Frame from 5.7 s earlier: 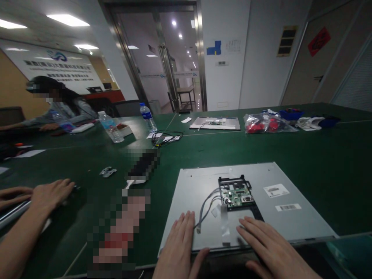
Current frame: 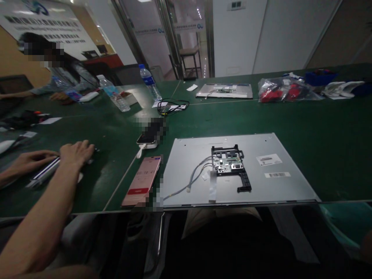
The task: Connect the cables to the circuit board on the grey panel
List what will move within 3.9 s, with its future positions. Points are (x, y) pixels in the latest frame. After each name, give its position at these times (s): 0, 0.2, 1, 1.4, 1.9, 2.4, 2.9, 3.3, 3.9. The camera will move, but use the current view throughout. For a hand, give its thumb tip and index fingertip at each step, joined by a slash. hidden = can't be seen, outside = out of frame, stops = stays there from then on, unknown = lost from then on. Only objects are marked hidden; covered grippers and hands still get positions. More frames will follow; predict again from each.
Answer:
flat white ribbon cable: (213, 187) (213, 187) (213, 187) (213, 187) (213, 187) (215, 176) (220, 174) (222, 171) (222, 169)

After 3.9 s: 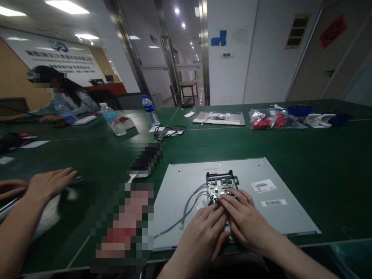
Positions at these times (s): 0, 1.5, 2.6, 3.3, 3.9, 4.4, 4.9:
left hand: (226, 233)/(234, 215) (224, 230)/(230, 211) (226, 231)/(232, 218) (224, 230)/(230, 209) stops

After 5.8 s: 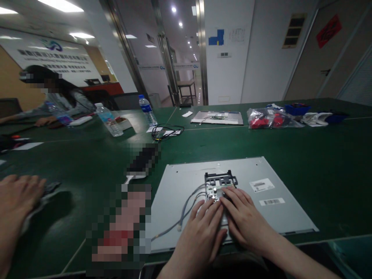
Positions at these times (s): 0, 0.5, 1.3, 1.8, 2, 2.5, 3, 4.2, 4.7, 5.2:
left hand: (221, 230)/(227, 207) (222, 231)/(227, 207) (221, 230)/(227, 208) (221, 230)/(227, 207) (221, 230)/(226, 207) (221, 230)/(227, 207) (220, 229)/(227, 209) (228, 233)/(230, 227) (223, 228)/(229, 222) (224, 228)/(229, 209)

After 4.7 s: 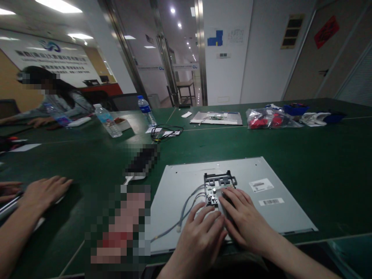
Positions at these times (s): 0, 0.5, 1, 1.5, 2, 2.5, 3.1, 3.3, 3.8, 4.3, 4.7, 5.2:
grey wire cable with connectors: (186, 202) (186, 202) (186, 202) (186, 202) (186, 202) (186, 202) (186, 202) (191, 195) stops
left hand: (223, 228)/(228, 222) (224, 229)/(229, 209) (225, 229)/(229, 210) (225, 230)/(228, 211) (225, 232)/(227, 211) (224, 232)/(227, 212) (217, 226)/(224, 216) (194, 210)/(201, 205) (195, 215)/(197, 212) (193, 208)/(194, 213) (193, 205)/(196, 208) (194, 206)/(198, 207)

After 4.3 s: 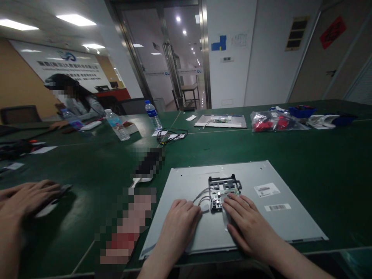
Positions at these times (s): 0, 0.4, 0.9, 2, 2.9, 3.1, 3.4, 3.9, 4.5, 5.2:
left hand: (198, 211)/(199, 216) (198, 208)/(201, 211) (199, 209)/(203, 209) (203, 213)/(212, 203) (203, 214)/(213, 201) (203, 214)/(214, 201) (203, 215)/(214, 201) (201, 215)/(214, 202) (200, 214)/(214, 202) (229, 233)/(237, 223)

